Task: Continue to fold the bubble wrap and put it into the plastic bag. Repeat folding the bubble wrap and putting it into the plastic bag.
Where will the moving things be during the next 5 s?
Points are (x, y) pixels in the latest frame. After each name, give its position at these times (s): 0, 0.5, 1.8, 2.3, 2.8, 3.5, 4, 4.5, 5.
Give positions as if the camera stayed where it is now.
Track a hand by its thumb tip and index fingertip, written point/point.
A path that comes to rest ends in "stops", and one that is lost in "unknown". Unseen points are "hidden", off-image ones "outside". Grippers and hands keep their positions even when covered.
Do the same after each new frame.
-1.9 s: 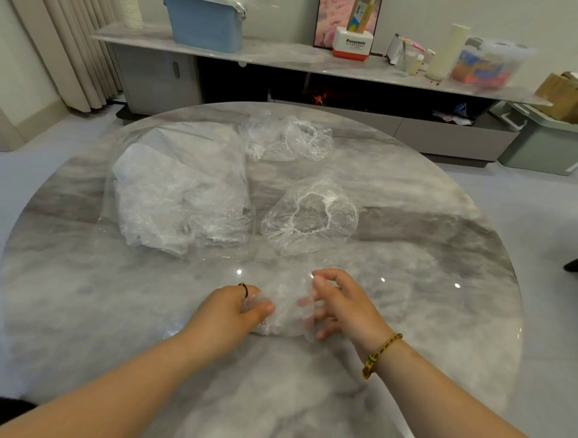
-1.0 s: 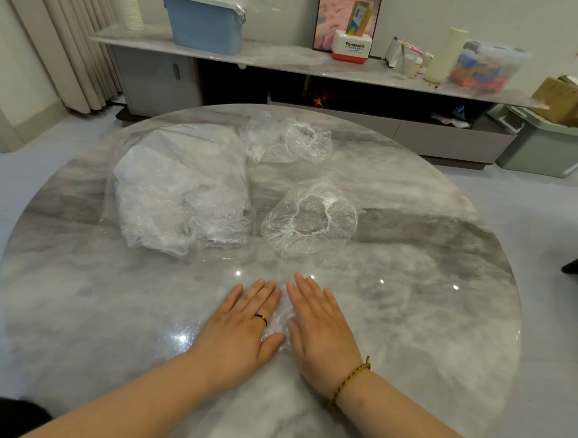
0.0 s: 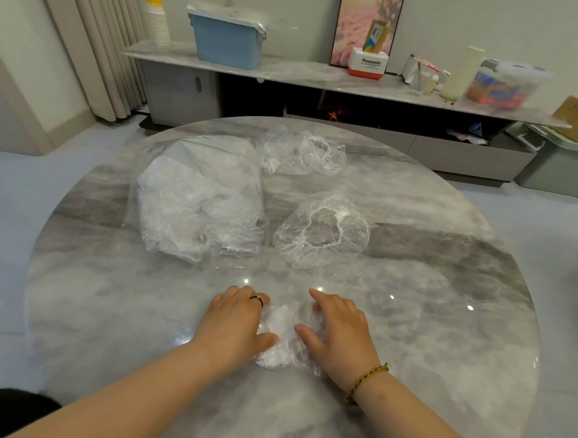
clear plastic elastic cover: (285, 338) (286, 339) (149, 190) (161, 198) (162, 191) hidden hidden hidden hidden
clear plastic elastic cover: (322, 230) (322, 230) (322, 230) (322, 230) (322, 230) (323, 230) (328, 279) (321, 288) (307, 316)
left hand: (288, 318)/(279, 279) (283, 316)/(279, 298) (128, 178)/(113, 144) (154, 202)/(126, 163) (161, 207)/(162, 170) (159, 214)/(169, 202) (270, 325)/(280, 276) (303, 364)/(293, 337) (271, 286)/(269, 286)
right hand: (300, 329)/(300, 271) (283, 329)/(287, 324) (154, 182)/(168, 158) (161, 213)/(175, 183) (184, 187)/(187, 177) (322, 304)/(315, 273) (332, 326)/(320, 320) (353, 300)/(357, 309) (352, 301)/(355, 315)

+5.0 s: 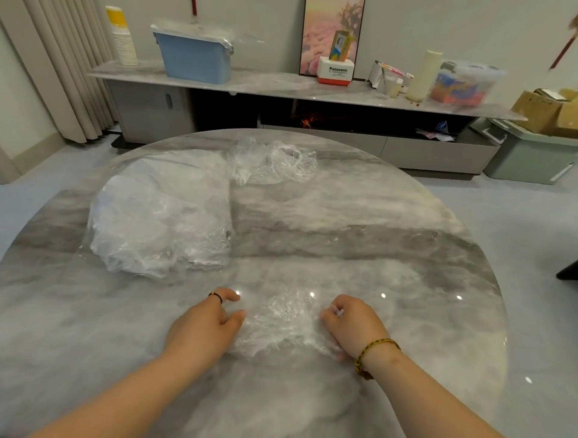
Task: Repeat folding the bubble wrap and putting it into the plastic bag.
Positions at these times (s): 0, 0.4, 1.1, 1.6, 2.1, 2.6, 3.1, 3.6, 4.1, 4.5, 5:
clear plastic elastic cover: (284, 325) (301, 335) (288, 328) (290, 334) (283, 329) (280, 319) (292, 322) (280, 327) (277, 328) (275, 328) (267, 344)
left hand: (243, 298)/(241, 299) (291, 333)/(292, 317) (290, 341)/(275, 350) (256, 317)/(253, 288) (263, 337)/(248, 338) (237, 347)/(277, 321) (267, 324)/(259, 324) (270, 313)/(267, 316) (266, 348)/(259, 337) (272, 324)/(263, 280) (248, 315)/(244, 299)
right hand: (326, 305)/(329, 319) (317, 303)/(323, 286) (304, 327)/(296, 275) (344, 330)/(345, 318) (264, 353)/(269, 327) (283, 353)/(279, 360) (311, 304)/(315, 308) (296, 309)/(289, 266) (289, 332)/(282, 280) (278, 333)/(280, 275) (256, 343)/(264, 342)

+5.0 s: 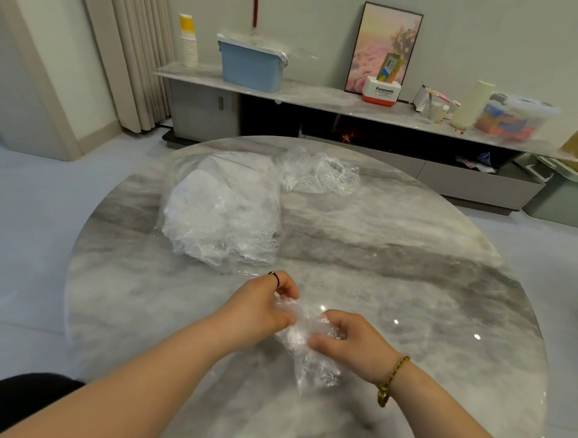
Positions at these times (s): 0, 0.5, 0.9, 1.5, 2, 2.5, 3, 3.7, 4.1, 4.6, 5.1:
clear plastic elastic cover: (309, 341) (249, 267) (209, 202) (197, 197) (197, 206) (201, 206) hidden hidden hidden hidden hidden
clear plastic elastic cover: (337, 174) (337, 174) (337, 174) (337, 174) (337, 174) (337, 174) (337, 174) (337, 174) (335, 176) (347, 218) (337, 291)
left hand: (297, 310)/(300, 295) (235, 246)/(239, 217) (178, 210)/(169, 178) (177, 210)/(165, 174) (177, 210)/(168, 174) (177, 210)/(170, 175) (192, 213)/(202, 208) (275, 278)/(276, 281) (273, 276)/(274, 275) (268, 291)/(270, 289) (276, 312)/(288, 258)
right hand: (301, 338)/(311, 338) (243, 264)/(236, 259) (222, 187)/(220, 189) (213, 180)/(235, 163) (216, 217)/(214, 190) (215, 196)/(230, 180) (252, 202)/(251, 196) (341, 207)/(334, 197) (337, 205)/(331, 200) (347, 261)/(334, 237) (328, 373)/(315, 371)

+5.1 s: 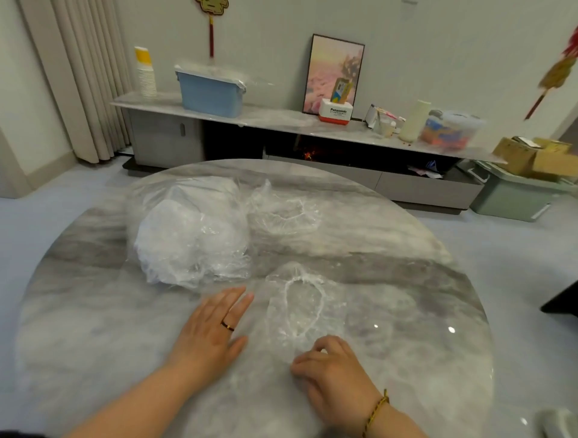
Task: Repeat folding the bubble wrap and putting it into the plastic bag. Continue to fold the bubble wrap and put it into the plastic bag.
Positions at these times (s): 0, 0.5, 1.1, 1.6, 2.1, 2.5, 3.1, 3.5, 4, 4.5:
clear plastic elastic cover: (305, 305) (282, 320) (274, 325) (277, 348) (273, 355) (277, 357) (276, 356) (275, 352) (283, 336) (283, 345)
left hand: (248, 333)/(256, 279) (252, 351)/(250, 366) (245, 348)/(252, 350) (245, 316)/(251, 285) (268, 355)/(257, 369) (274, 363)/(262, 374) (250, 330)/(251, 308) (252, 340)/(243, 343) (253, 325)/(267, 330) (269, 348)/(265, 332)
right hand: (301, 386)/(289, 386) (303, 395)/(291, 353) (317, 331)/(318, 351) (311, 330)/(317, 307) (287, 344)/(279, 335) (282, 382)/(283, 376) (315, 346)/(327, 319) (312, 327)/(317, 304) (264, 383)/(253, 377) (302, 323)/(307, 336)

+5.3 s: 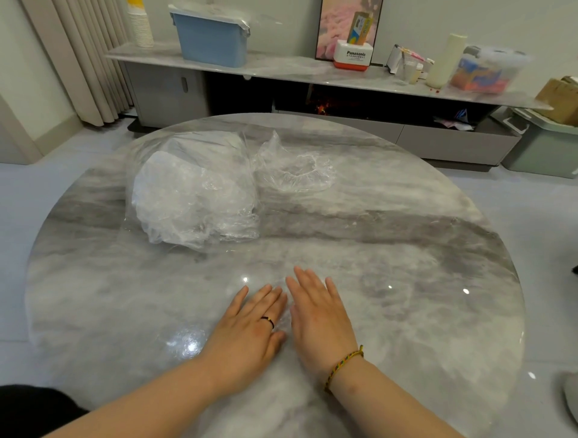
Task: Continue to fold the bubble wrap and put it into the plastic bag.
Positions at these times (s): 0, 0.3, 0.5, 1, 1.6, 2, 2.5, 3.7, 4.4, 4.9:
clear plastic elastic cover: (287, 318) (286, 317) (286, 315) (284, 315) (290, 284) (297, 282) (198, 205) (186, 197) hidden hidden
clear plastic elastic cover: (301, 171) (301, 171) (301, 171) (301, 171) (301, 171) (301, 171) (301, 171) (301, 171) (301, 171) (308, 189)
small crumpled clear plastic wrap: (271, 149) (271, 149) (271, 149) (271, 149) (271, 149) (271, 149) (271, 149) (271, 149) (271, 149) (277, 166)
left hand: (278, 325)/(270, 320) (283, 321)/(269, 329) (287, 325)/(273, 334) (280, 309)/(266, 260) (276, 294)/(271, 278) (263, 299)/(258, 272) (149, 186)/(118, 148) (140, 198)/(141, 193) (170, 191)/(166, 156) (163, 182)/(161, 151)
right hand: (291, 309)/(282, 286) (288, 324)/(281, 321) (286, 329)/(280, 330) (293, 308)/(296, 280) (292, 271)/(309, 254) (296, 287)/(288, 283) (207, 201)/(205, 211) (212, 175)/(235, 166) (286, 194)/(288, 176) (303, 204)/(303, 209)

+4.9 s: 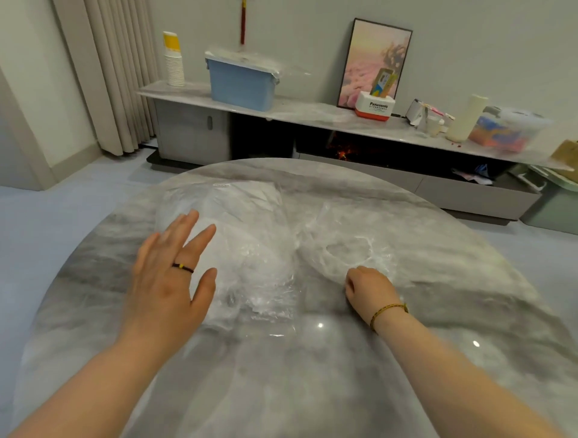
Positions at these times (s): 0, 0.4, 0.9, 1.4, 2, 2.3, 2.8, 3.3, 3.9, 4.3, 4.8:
clear plastic elastic cover: (352, 255) (412, 407) outside outside (326, 437) (324, 424) (337, 418) (330, 427) (308, 429) (309, 429) (319, 432)
small crumpled clear plastic wrap: (318, 226) (358, 321) (367, 355) (426, 326) (431, 339) stops
left hand: (213, 263)/(211, 222) outside/(379, 412) outside outside outside/(332, 434) outside (287, 397)/(294, 425) (289, 415)/(298, 369) outside/(287, 415) outside/(293, 389) (276, 391)/(265, 348)
right hand: (350, 275)/(347, 278) outside (371, 434)/(342, 386) (420, 360)/(412, 341) outside outside (380, 398)/(391, 421) (378, 407)/(362, 365) (327, 421)/(320, 432) (329, 424)/(320, 437) outside

